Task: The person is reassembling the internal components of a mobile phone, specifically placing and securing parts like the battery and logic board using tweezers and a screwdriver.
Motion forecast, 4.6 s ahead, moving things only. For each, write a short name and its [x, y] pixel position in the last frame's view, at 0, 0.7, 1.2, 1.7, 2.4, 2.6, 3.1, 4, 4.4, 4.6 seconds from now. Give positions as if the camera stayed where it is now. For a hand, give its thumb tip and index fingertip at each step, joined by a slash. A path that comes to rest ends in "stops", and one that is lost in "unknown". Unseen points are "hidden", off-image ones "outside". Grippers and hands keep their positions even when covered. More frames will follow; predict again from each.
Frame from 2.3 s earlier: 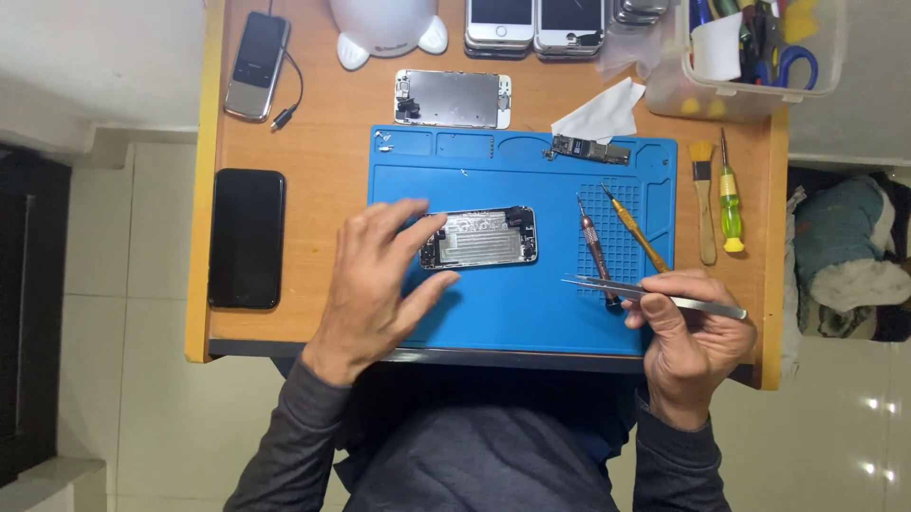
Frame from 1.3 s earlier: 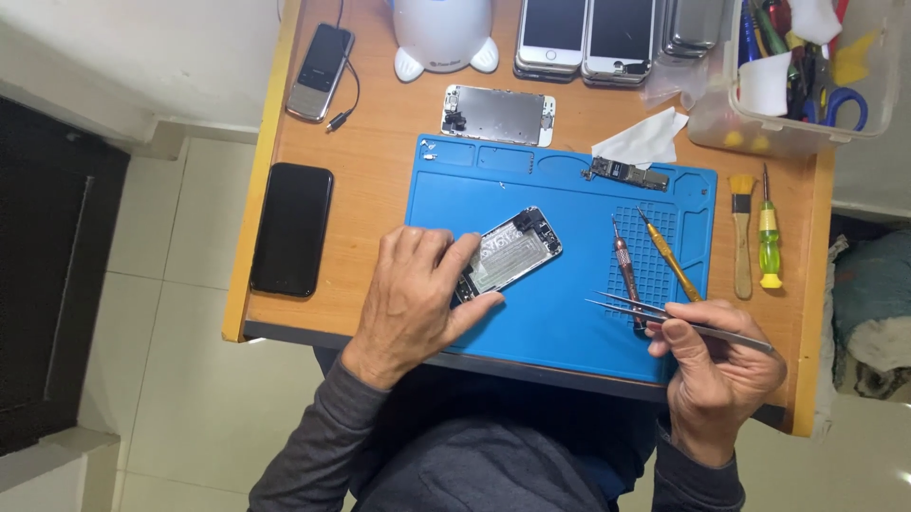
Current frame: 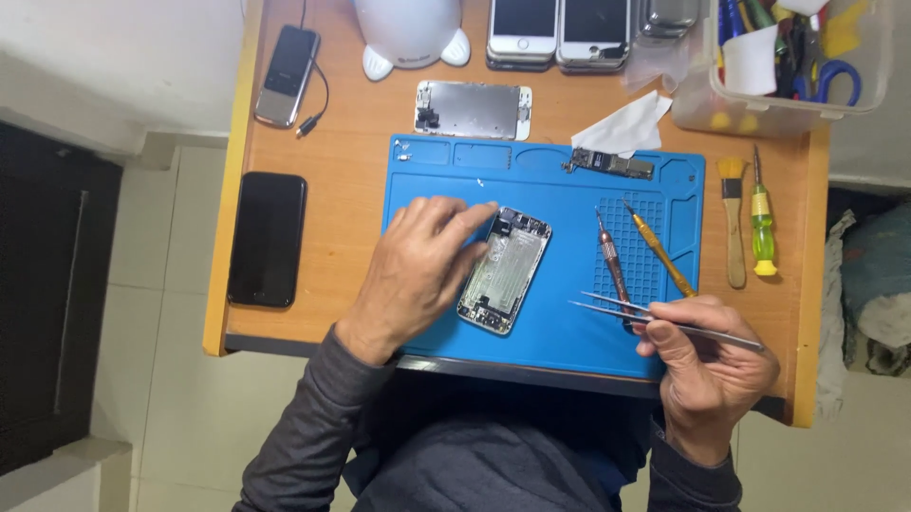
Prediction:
open phone rear housing: [505, 270] [500, 262] [473, 247] [472, 249] [472, 250] [470, 248] [467, 250] [485, 267] stops
metal tweezers: [666, 323] [677, 307] [653, 281] [635, 257] [619, 250] stops
rose-brown precision screwdriver with black cap: [615, 267] [615, 267] [615, 267] [615, 267] [615, 267] [618, 268] [626, 278] [633, 252] [542, 288] [519, 283]
left hand: [486, 243]/[490, 206] [496, 312]/[468, 253] [447, 292]/[438, 274] [443, 290]/[435, 279] [439, 288]/[437, 272] [435, 284]/[430, 270] [440, 284]/[426, 267] [453, 297]/[438, 286] stops
right hand: [652, 314]/[659, 309] [669, 315]/[669, 297] [662, 298]/[649, 282] [668, 295]/[632, 259] [632, 309]/[633, 287] [609, 307]/[613, 284] [649, 303]/[658, 285] [625, 261]/[649, 233] [552, 321]/[550, 294] [522, 306]/[520, 288]

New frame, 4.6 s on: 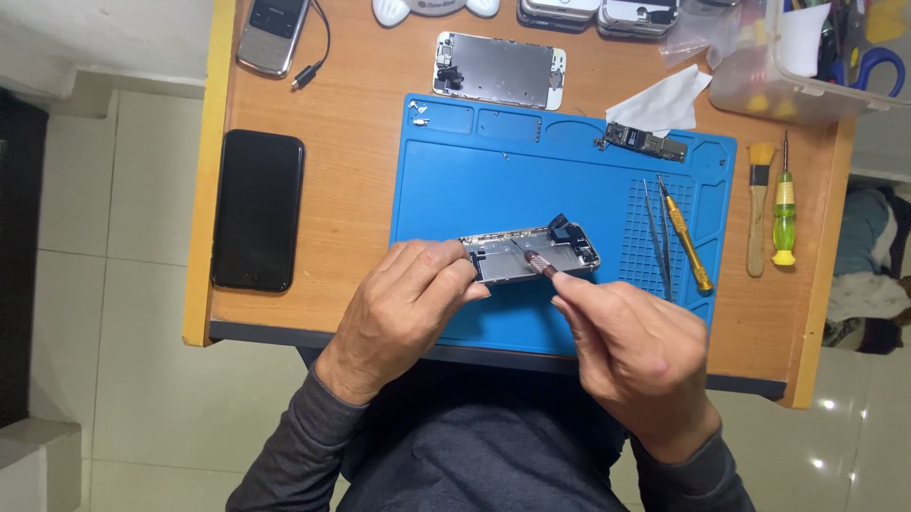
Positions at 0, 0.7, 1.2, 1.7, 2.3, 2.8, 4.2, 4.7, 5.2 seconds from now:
rose-brown precision screwdriver with black cap: [554, 274] [544, 270] [543, 269] [538, 270] [535, 265] [537, 265] [547, 268] stops
right hand: [557, 300]/[557, 281] [552, 292]/[546, 274] [550, 290]/[546, 273] [532, 285]/[539, 278] [530, 295]/[536, 263] [542, 284]/[546, 258] [546, 280]/[550, 243] [548, 279]/[549, 242] [562, 278]/[553, 247]

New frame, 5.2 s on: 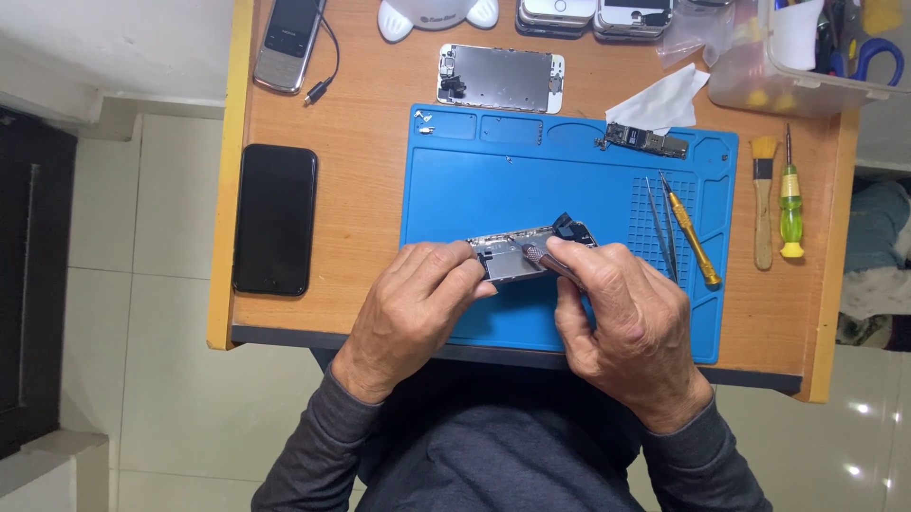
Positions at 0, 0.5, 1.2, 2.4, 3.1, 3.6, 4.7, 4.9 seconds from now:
open phone rear housing: [522, 253] [525, 254] [532, 253] [532, 253] [532, 253] [531, 253] [544, 243] [543, 243]
rose-brown precision screwdriver with black cap: [552, 265] [562, 241] [526, 185] [538, 177] [564, 179] [610, 223] [556, 276] [552, 274]
left hand: [493, 290]/[479, 270] [494, 282]/[480, 269] [448, 198]/[441, 187] [444, 187]/[456, 162] [465, 232]/[462, 202] [495, 286]/[479, 218] [515, 287]/[479, 230] [515, 288]/[478, 229]
right hand: [566, 275]/[555, 244] [575, 255]/[566, 239] [523, 186]/[509, 181] [539, 176]/[526, 174] [563, 178]/[556, 173] [623, 245]/[624, 229] [558, 305]/[563, 283] [552, 300]/[559, 279]

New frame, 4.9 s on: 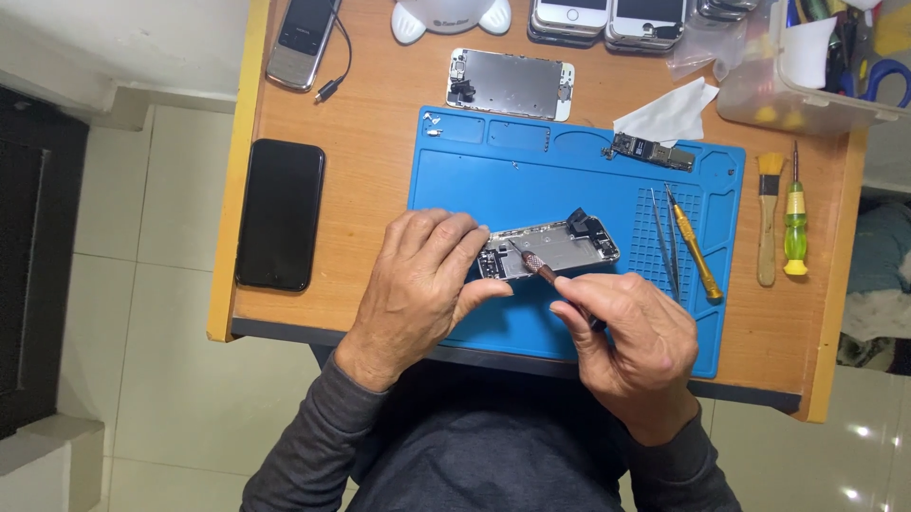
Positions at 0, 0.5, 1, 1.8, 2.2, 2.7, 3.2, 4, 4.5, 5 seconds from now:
rose-brown precision screwdriver with black cap: [554, 280] [556, 274] [569, 265] [552, 270] [550, 269] [551, 269] [546, 272] [540, 264] stops
right hand: [553, 306]/[561, 285] [555, 300]/[559, 278] [567, 292]/[574, 268] [552, 295]/[554, 272] [551, 292]/[553, 271] [553, 294]/[556, 272] [539, 295]/[552, 277] [541, 287]/[551, 276] [522, 301]/[539, 277] [549, 281]/[543, 270]

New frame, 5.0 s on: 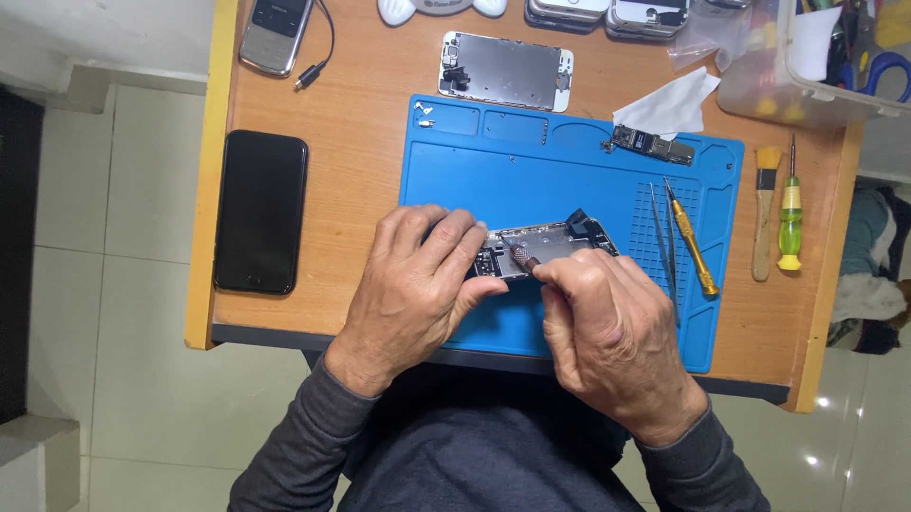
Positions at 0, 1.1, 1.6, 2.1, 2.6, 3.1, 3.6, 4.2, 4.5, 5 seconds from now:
open phone rear housing: [545, 249] [542, 249] [542, 250] [545, 253] [547, 254] [546, 255] [548, 256] [545, 261] stops
rose-brown precision screwdriver with black cap: [538, 269] [536, 267] [537, 267] [537, 266] [539, 266] [543, 268] [541, 267] [555, 232] [530, 200] [520, 192]
left hand: [508, 291]/[480, 232] [509, 290]/[479, 231] [510, 290]/[479, 231] [509, 293]/[481, 234] [509, 292]/[482, 234] [509, 292]/[482, 234] [512, 294]/[482, 234] [511, 293]/[486, 225] [508, 298]/[486, 226] [455, 200]/[448, 163]
right hand: [549, 284]/[544, 273] [543, 282]/[539, 269] [549, 282]/[546, 268] [548, 283]/[545, 261] [549, 284]/[550, 259] [542, 287]/[551, 258] [560, 290]/[550, 263] [567, 247]/[566, 234] [530, 206]/[521, 197] [515, 198]/[510, 184]

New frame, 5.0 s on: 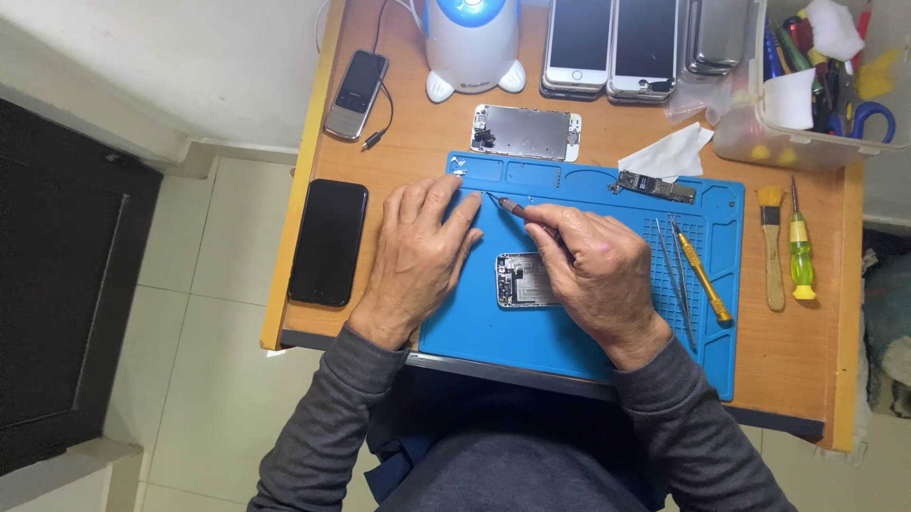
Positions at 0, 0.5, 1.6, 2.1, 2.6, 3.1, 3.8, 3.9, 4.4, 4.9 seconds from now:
metal tweezers: [679, 284] [679, 284] [679, 284] [679, 284] [679, 284] [679, 284] [690, 279] [691, 279] [711, 314] [684, 278]
rose-brown precision screwdriver with black cap: [537, 222] [553, 230] [631, 325] [649, 324] [677, 281] [650, 288] stops
left hand: [481, 227]/[477, 198] [483, 228]/[481, 194] [533, 309]/[508, 247] [532, 296]/[509, 244] [529, 296]/[508, 242] stops
right hand: [529, 222]/[525, 212] [553, 238]/[547, 227] [641, 348]/[649, 334] [659, 345]/[671, 335] [658, 332]/[674, 294] [619, 326]/[628, 299] [696, 322]/[704, 339] [705, 322]/[706, 341] [760, 342]/[760, 349] [686, 272]/[710, 279]

